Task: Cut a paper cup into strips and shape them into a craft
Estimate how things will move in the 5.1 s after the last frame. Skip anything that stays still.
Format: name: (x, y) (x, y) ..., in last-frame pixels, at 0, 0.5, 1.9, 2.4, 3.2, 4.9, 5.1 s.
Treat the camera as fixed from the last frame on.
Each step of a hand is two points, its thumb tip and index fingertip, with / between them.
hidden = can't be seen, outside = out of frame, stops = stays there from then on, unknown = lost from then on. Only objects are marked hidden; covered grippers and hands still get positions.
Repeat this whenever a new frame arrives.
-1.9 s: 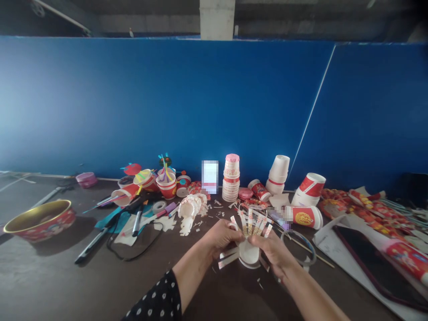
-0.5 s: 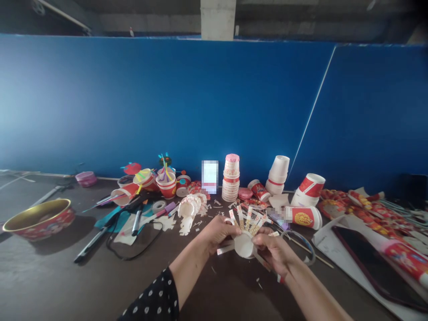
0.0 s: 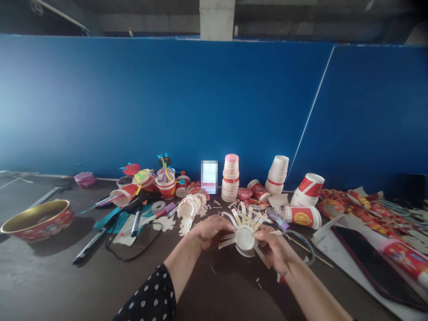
right hand: (254, 234)/(261, 237) (253, 234)/(255, 234) (250, 233)/(251, 233) (251, 232)/(256, 234) stops

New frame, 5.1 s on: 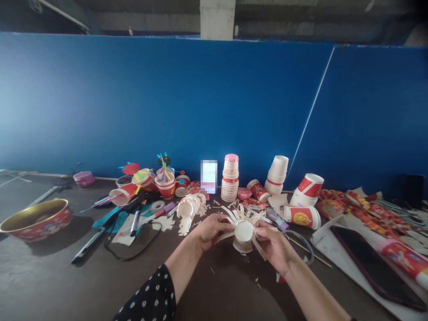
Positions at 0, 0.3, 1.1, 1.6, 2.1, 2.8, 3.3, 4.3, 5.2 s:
right hand: (255, 229)/(257, 231) (256, 230)/(257, 231) (253, 231)/(254, 232) (253, 233)/(252, 228) (253, 233)/(250, 225) (252, 232)/(244, 218) (250, 232)/(243, 216) (248, 230)/(243, 216) (246, 230)/(244, 219)

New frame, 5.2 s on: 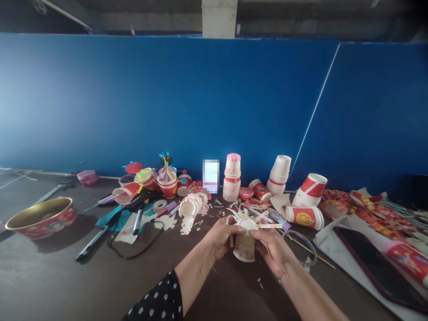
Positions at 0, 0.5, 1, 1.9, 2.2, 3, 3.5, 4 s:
right hand: (249, 230)/(246, 219) (248, 232)/(249, 225) (249, 232)/(244, 224) (248, 235)/(242, 227) (252, 233)/(246, 226) (249, 238)/(242, 227) (249, 239)/(243, 230) (247, 243)/(239, 230)

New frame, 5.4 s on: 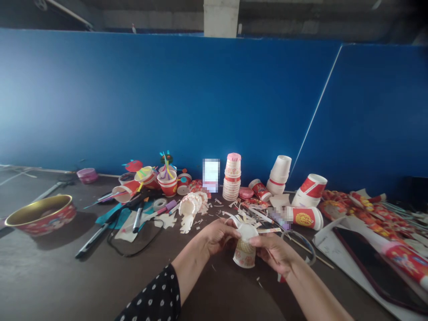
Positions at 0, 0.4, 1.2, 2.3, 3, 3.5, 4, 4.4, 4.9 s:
left hand: (241, 237)/(238, 230) (241, 238)/(235, 231) (247, 239)/(245, 230) (247, 240)/(241, 231) (244, 240)/(240, 229) (246, 241)/(240, 230) (246, 240)/(241, 229) (245, 227)/(237, 227) (242, 225)/(231, 228)

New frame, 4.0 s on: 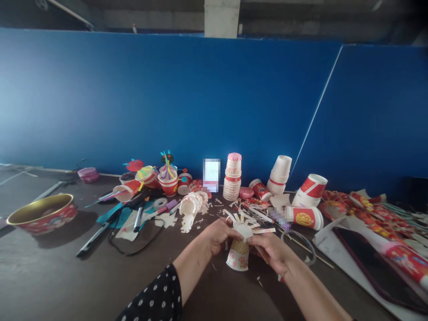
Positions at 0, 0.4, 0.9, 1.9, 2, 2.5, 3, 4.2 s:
paper cup cut into strips: (241, 241) (241, 240) (240, 242) (233, 258) (229, 263) (226, 271) (226, 276) (234, 274)
left hand: (247, 239)/(242, 229) (245, 227)/(237, 227) (243, 225)/(232, 227) (237, 238)/(230, 237) (235, 240)/(227, 239) (222, 228)/(221, 223) (230, 250)/(229, 250) (232, 292)/(231, 280)
right hand: (245, 239)/(239, 232) (248, 237)/(244, 233) (249, 234)/(249, 235) (233, 252)/(232, 232) (228, 266)/(229, 236) (224, 299)/(225, 247) (223, 306)/(225, 250) (240, 282)/(234, 239)

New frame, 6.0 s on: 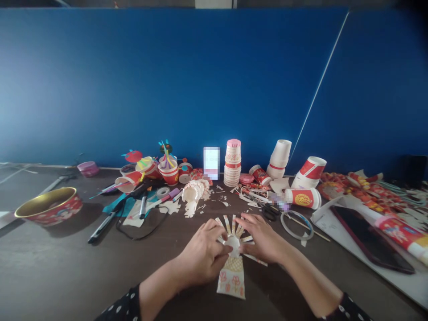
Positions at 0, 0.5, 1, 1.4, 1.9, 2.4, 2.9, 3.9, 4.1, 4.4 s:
left hand: (228, 256)/(232, 256) (230, 257)/(228, 258) (225, 258)/(228, 258) (224, 257)/(228, 257) (224, 262)/(229, 259) (224, 265)/(225, 260) (225, 263)/(223, 262) (230, 253)/(227, 254) (230, 254)/(227, 257) (229, 255)/(224, 257)
right hand: (240, 251)/(236, 219) (237, 256)/(235, 221) (238, 258)/(234, 220) (239, 260)/(234, 221) (239, 271)/(231, 236) (235, 271)/(230, 237) (225, 271)/(224, 248) (244, 250)/(258, 262) stops

